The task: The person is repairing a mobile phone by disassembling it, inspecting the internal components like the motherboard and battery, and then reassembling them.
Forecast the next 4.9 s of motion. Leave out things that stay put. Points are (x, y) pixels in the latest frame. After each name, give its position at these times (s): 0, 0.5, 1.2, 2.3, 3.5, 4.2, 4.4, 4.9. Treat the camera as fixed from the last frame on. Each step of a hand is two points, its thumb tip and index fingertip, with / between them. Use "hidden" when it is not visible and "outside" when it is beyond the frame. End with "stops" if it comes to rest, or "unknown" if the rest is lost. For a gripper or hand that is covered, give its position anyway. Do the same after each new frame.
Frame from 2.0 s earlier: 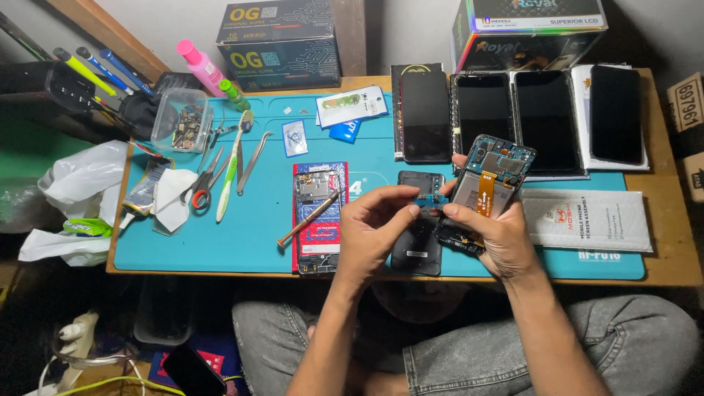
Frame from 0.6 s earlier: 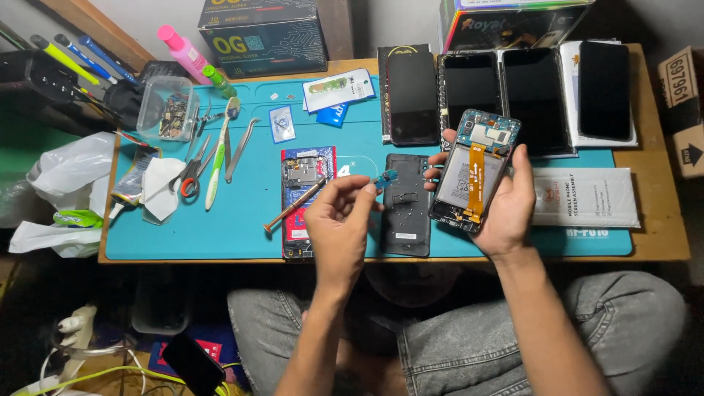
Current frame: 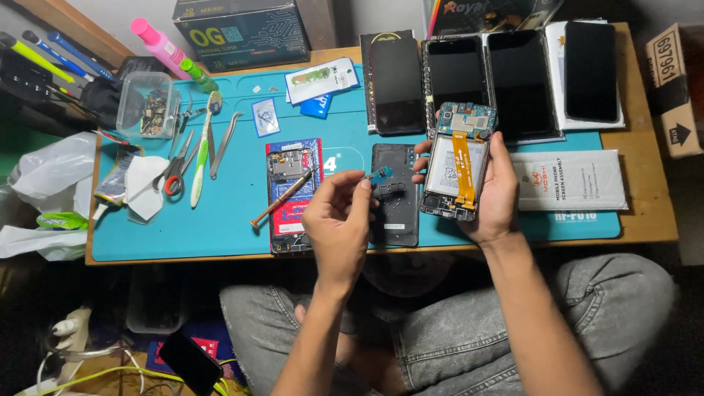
opened phone with orange flex cable: (459, 162) (458, 160) (453, 161) (448, 160) (444, 157) (449, 155) stops
small blue circuit board: (380, 176) (381, 175) (335, 173) (335, 163) (202, 102) hidden hidden hidden
left hand: (366, 182)/(366, 174) (375, 186)/(370, 172) (325, 175)/(326, 179) (322, 168)/(323, 167) (190, 109)/(183, 97) (221, 99)/(220, 106) (219, 94)/(225, 99) (230, 72)/(229, 71)
right hand: (506, 128)/(441, 124) (513, 124)/(442, 130) (514, 128)/(439, 135) (502, 128)/(429, 117) (496, 123)/(427, 106) (499, 121)/(433, 105) (499, 119)/(435, 104) (504, 115)/(437, 102)

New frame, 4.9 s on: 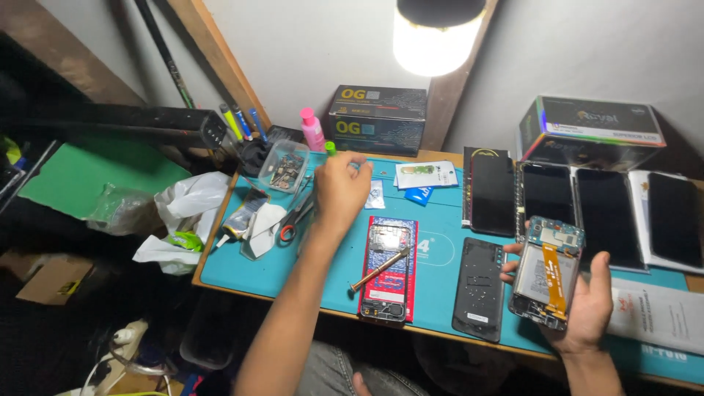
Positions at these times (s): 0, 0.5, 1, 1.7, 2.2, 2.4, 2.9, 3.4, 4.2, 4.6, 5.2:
opened phone with orange flex cable: (547, 272) (535, 303) (504, 304) (482, 303) (488, 294) (483, 292) (369, 262) (368, 279) (397, 294) (441, 292) (433, 293)
white padded screen pouch: (656, 315) (656, 315) (642, 318) (630, 334) (590, 344) (581, 341) (607, 335) (607, 335) (586, 322) (539, 354) (531, 359)
left hand: (366, 167)/(363, 166) (517, 302)/(515, 301) (485, 312)/(484, 289) (465, 312)/(464, 291) (492, 315)/(472, 286) (488, 315)/(465, 285) (364, 272)/(353, 248) (358, 290)/(349, 264) (388, 309)/(380, 279) (447, 314)/(424, 290) (437, 313)/(410, 279)
right hand: (605, 254)/(536, 227) (575, 281)/(498, 263) (602, 347)/(627, 291) (614, 365)/(625, 301) (561, 365)/(587, 305) (550, 360)/(579, 301) (468, 323)/(470, 289) (446, 301)/(449, 284) (565, 347)/(589, 288) (520, 375)/(534, 312) (508, 381)/(531, 314)

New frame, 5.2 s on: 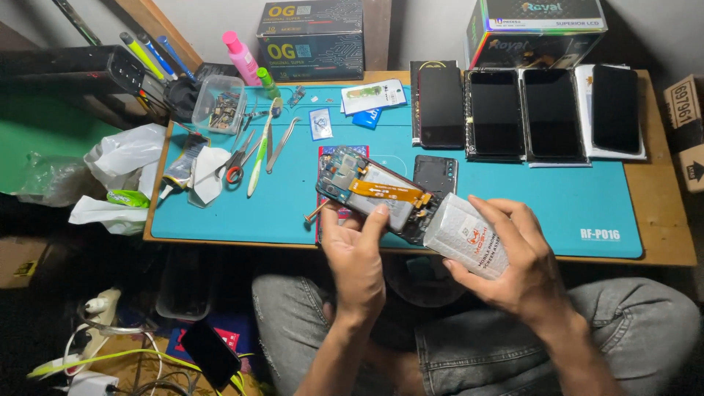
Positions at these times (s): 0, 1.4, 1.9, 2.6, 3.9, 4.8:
opened phone with orange flex cable: (378, 195) (409, 235) (449, 218) (480, 235) hidden hidden
white padded screen pouch: (469, 238) (476, 234) (511, 181) (499, 200) (581, 189) (577, 192)
left hand: (382, 213)/(356, 186) (396, 231)/(411, 212) (404, 224)/(419, 197) (456, 281)/(439, 189) outside (669, 336)/(672, 255)
right hand: (454, 264)/(472, 200) (466, 269)/(445, 201) (616, 188)/(535, 150) (540, 169)/(486, 158) (621, 172)/(572, 152) (617, 175)/(567, 156)

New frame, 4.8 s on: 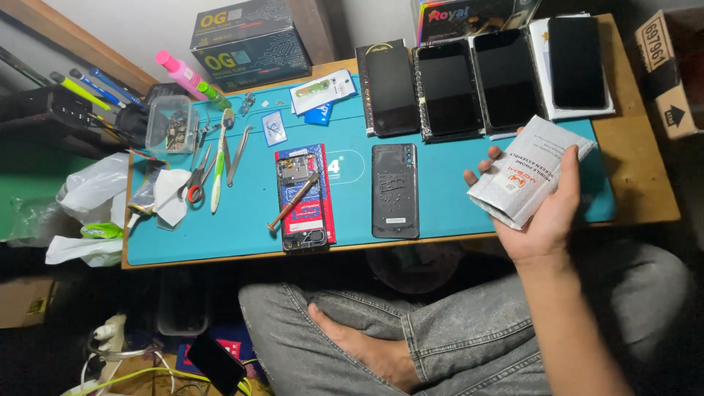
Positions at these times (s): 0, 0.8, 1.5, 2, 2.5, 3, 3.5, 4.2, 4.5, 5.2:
white padded screen pouch: (529, 172) (482, 178) (449, 232) (474, 172) (474, 174) (472, 174) (474, 172) (472, 172) (596, 148) (638, 157)
left hand: outside/(497, 307) (432, 208)/(440, 197) (404, 199)/(410, 169) (349, 171)/(354, 171) (355, 178)/(359, 174) (383, 177)/(389, 178) (385, 177)/(392, 181) (385, 176)/(392, 178) (384, 174)/(389, 177) (380, 175)/(385, 175)
right hand: (573, 146)/(522, 130) (543, 181)/(499, 139) (460, 232)/(440, 190) (477, 164)/(481, 142) (478, 173)/(476, 146) (478, 174)/(475, 149) (477, 172)/(474, 149) (483, 162)/(473, 145) (610, 147)/(608, 117) (634, 152)/(660, 128)

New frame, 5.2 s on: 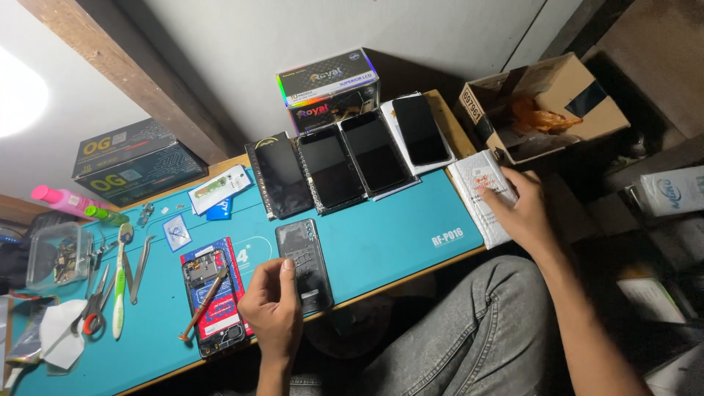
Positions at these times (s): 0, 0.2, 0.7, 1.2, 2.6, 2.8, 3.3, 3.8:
copper-colored screwdriver: (206, 303) (206, 303) (207, 304) (157, 327) (160, 336) stops
black phone midframe: (215, 303) (215, 303) (215, 303) (215, 303) (308, 277) stops
red and blue bubble pouch: (217, 294) (217, 294) (217, 294) (217, 294) (217, 294) (217, 294) (217, 294) (235, 295)
left hand: (288, 266)/(294, 264) (288, 265)/(294, 262) (224, 304)/(212, 296) (169, 323)/(163, 319) (288, 284)/(289, 287) (287, 284)/(290, 286) (264, 292)/(226, 280) (267, 306)/(220, 284)
right hand: (483, 195)/(493, 174) (483, 197)/(497, 172) (334, 266)/(331, 239) (332, 259)/(329, 240) (339, 240)/(333, 236) (339, 239)/(331, 235) (336, 241)/(330, 237) (318, 254)/(316, 230)

